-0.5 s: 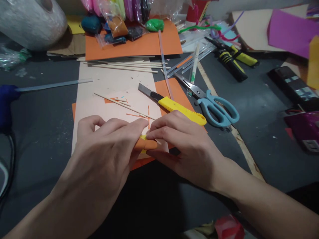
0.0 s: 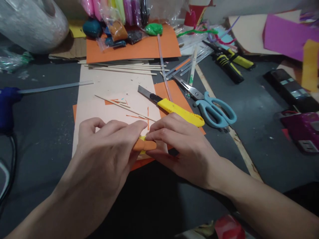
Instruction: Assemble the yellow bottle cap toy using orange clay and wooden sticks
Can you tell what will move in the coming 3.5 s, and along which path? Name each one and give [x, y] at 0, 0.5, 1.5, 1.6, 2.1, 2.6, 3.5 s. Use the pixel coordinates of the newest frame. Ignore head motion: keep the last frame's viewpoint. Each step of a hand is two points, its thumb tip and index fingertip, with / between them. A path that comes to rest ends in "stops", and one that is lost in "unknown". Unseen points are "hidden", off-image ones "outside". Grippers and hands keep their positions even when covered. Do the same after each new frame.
yellow bottle cap toy with orange clay: [136, 145] [131, 147] [127, 146] [125, 146] [137, 148] [131, 147] [149, 144]
left hand: [132, 140]/[146, 128] [133, 144]/[139, 129] [126, 144]/[124, 134] [119, 142]/[118, 132] [104, 160]/[106, 124] [106, 155]/[115, 137] [131, 143]/[137, 135]
right hand: [145, 149]/[147, 143] [140, 153]/[142, 140] [145, 145]/[147, 132] [148, 141]/[149, 131] [165, 136]/[152, 138] [150, 154]/[152, 139] [147, 147]/[150, 137]

